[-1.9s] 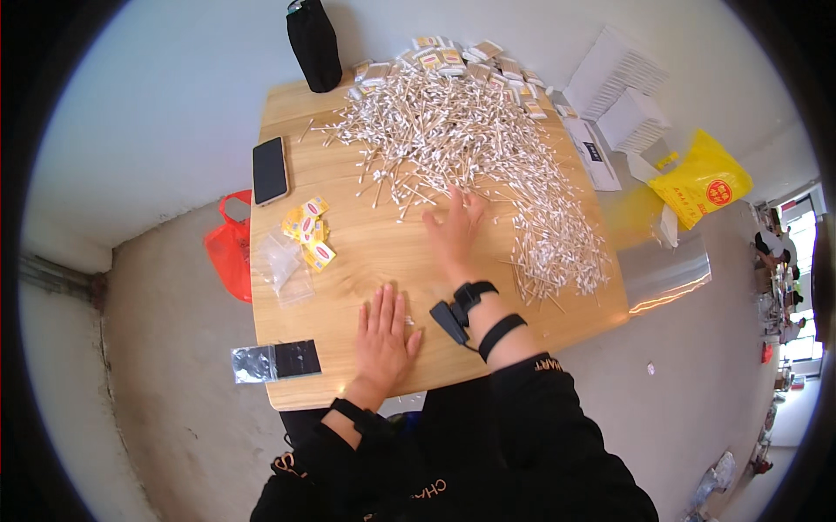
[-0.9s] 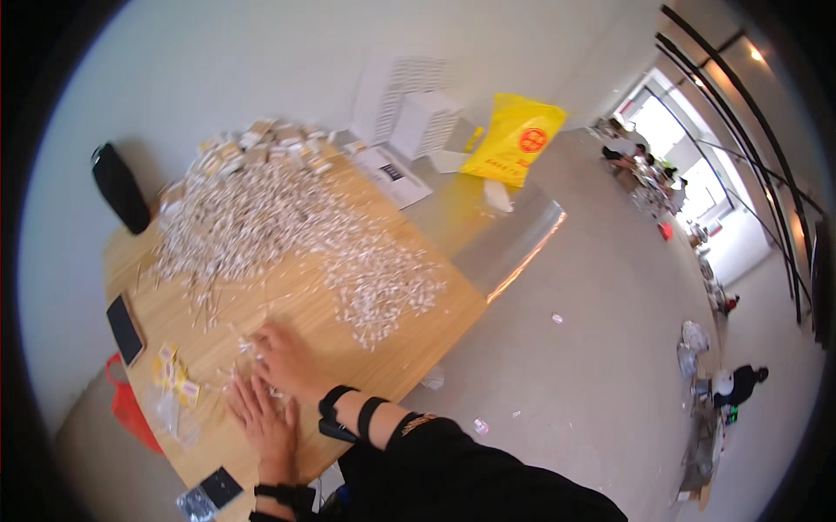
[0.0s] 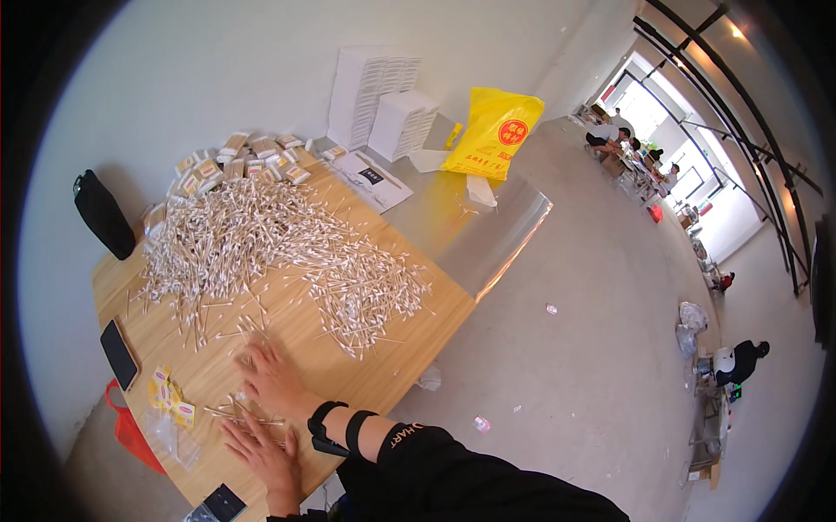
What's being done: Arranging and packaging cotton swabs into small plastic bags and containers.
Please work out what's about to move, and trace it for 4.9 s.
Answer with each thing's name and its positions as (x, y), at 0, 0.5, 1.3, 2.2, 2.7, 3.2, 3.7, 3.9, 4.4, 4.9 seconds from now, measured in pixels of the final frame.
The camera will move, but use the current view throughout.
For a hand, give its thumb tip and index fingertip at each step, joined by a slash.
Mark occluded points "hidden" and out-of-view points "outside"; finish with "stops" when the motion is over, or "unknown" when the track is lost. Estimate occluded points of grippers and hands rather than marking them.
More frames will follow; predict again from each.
bunch of cotton swabs: (246, 415) (255, 413) (273, 420) (280, 432) (282, 422) (276, 434) (286, 460) (288, 462) (269, 430) (273, 439)
left hand: (287, 431)/(242, 412) (300, 440)/(249, 408) (305, 443)/(252, 428) (306, 455)/(272, 435) (306, 442)/(268, 420) (308, 442)/(267, 416) (334, 479)/(282, 450) (342, 496)/(289, 462) (316, 444)/(265, 414) (317, 448)/(261, 425)
right hand: (250, 379)/(244, 354) (254, 377)/(251, 362) (274, 373)/(263, 358) (288, 420)/(283, 415) (306, 415)/(300, 410) (298, 419)/(291, 412) (298, 426)/(294, 420) (301, 424)/(294, 419) (299, 420)/(289, 411) (277, 402)/(268, 381)

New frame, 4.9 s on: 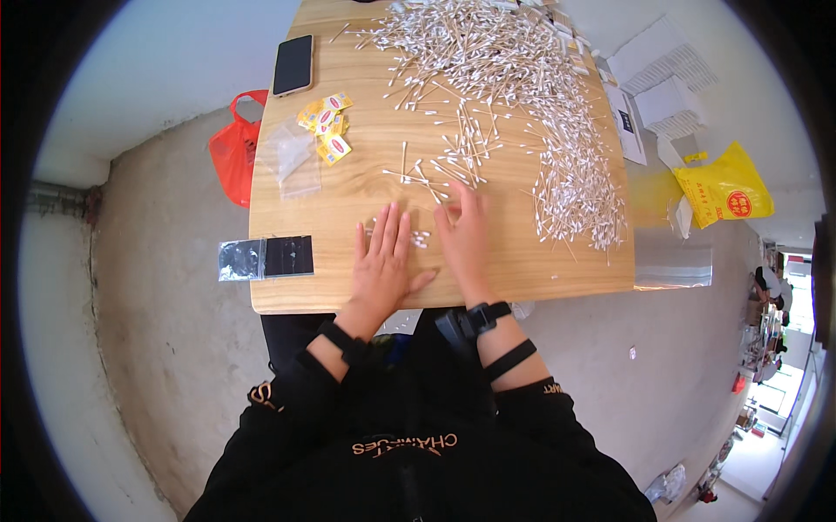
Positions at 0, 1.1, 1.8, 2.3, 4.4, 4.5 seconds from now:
left hand: (432, 276)/(406, 215) (433, 257)/(412, 206) (434, 255)/(415, 206) unknown
right hand: (441, 208)/(451, 186) (425, 186)/(428, 183) (471, 177)/(477, 161) (436, 194)/(436, 190) (440, 226)/(438, 210) (436, 229)/(434, 215)

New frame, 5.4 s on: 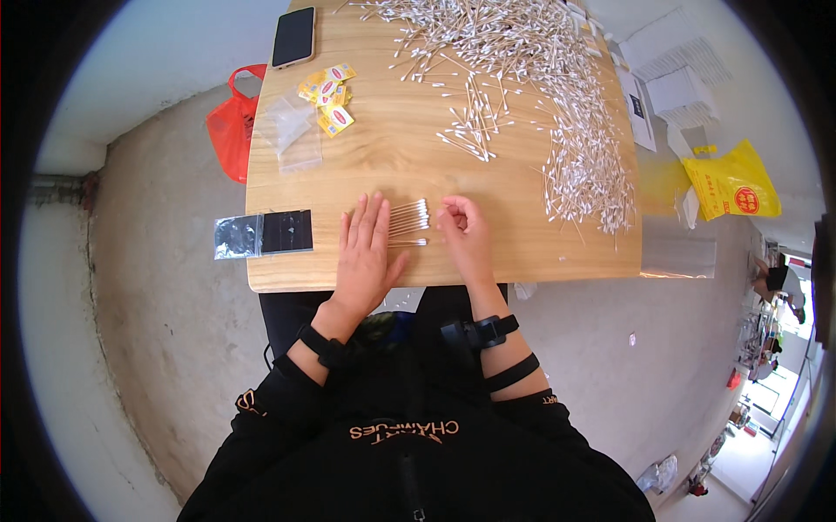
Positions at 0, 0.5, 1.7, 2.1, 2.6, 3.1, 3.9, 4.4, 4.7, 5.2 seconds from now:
bunch of cotton swabs: (405, 222) (407, 223) (424, 229) (424, 230) (421, 230) (425, 219) stops
right hand: (435, 214)/(438, 208) (422, 237)/(425, 233) (455, 192)/(456, 182) (444, 196)/(448, 188) (438, 187)/(440, 182) (435, 189)/(437, 184) (442, 175)/(458, 162) (438, 162)/(444, 150) (425, 153)/(438, 140) (435, 158)/(445, 147)

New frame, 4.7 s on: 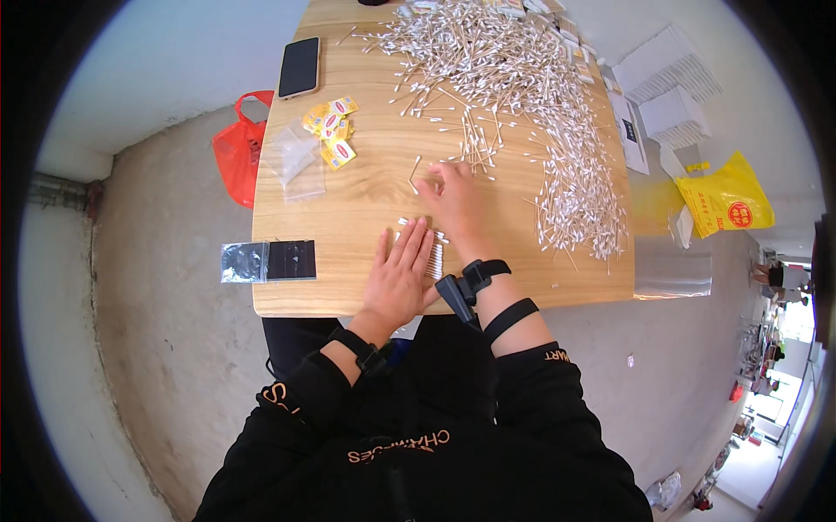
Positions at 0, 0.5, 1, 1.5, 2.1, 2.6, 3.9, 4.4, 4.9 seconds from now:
right hand: (421, 185)/(433, 171) (430, 189)/(440, 178) (448, 203)/(452, 201) (465, 179)/(469, 160) (454, 204)/(455, 197) (437, 210)/(440, 205) (532, 195)/(553, 186) (439, 191)/(445, 186) (445, 186)/(451, 182)

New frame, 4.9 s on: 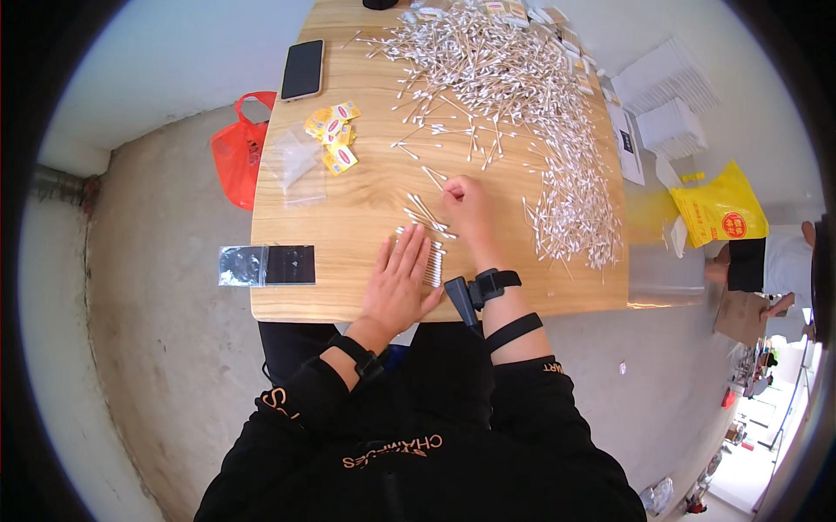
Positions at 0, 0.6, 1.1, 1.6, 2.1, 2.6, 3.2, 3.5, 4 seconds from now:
bunch of cotton swabs: (419, 257) (424, 257) (420, 250) (414, 256) (410, 254) (415, 256) (410, 252) (414, 254) (395, 249)
left hand: (443, 287)/(426, 239) (441, 287)/(421, 231) (436, 282)/(421, 211) (430, 291)/(400, 216) (405, 295)/(358, 218) (421, 302)/(382, 214) (416, 310)/(378, 223) (415, 297)/(397, 215) (403, 297)/(369, 219)
right hand: (445, 194)/(451, 190) (467, 186)/(471, 174) (457, 242)/(463, 232) (465, 233)/(464, 215) (481, 233)/(468, 210) (465, 223)/(458, 201) (468, 235)/(463, 214) (438, 246)/(444, 221) (425, 219)/(442, 201)

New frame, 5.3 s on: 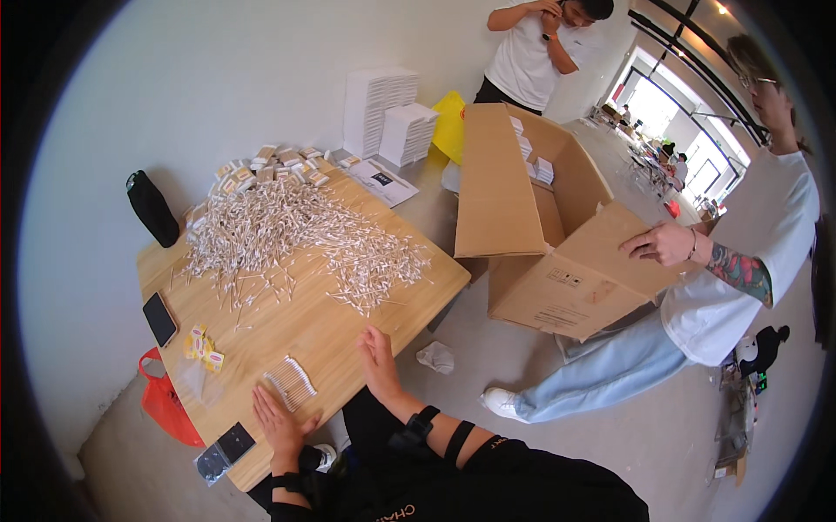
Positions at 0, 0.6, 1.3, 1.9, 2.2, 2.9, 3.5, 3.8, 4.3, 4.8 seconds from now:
single cotton swab: hidden hidden hidden hidden hidden hidden (291, 303) (295, 300) (300, 312) (326, 276)
left hand: (316, 416)/(259, 387) (313, 420)/(250, 395) (321, 409)/(258, 381) (270, 397)/(252, 382) (269, 394)/(251, 379) unknown
right hand: (357, 343)/(367, 326) (340, 352)/(338, 341) (287, 347)/(284, 337) (296, 290)/(299, 283) (306, 288)/(308, 286) (289, 313)/(290, 306) (302, 321)/(303, 305) (306, 308)/(308, 303) (305, 311)/(304, 299) (339, 278)/(340, 276)

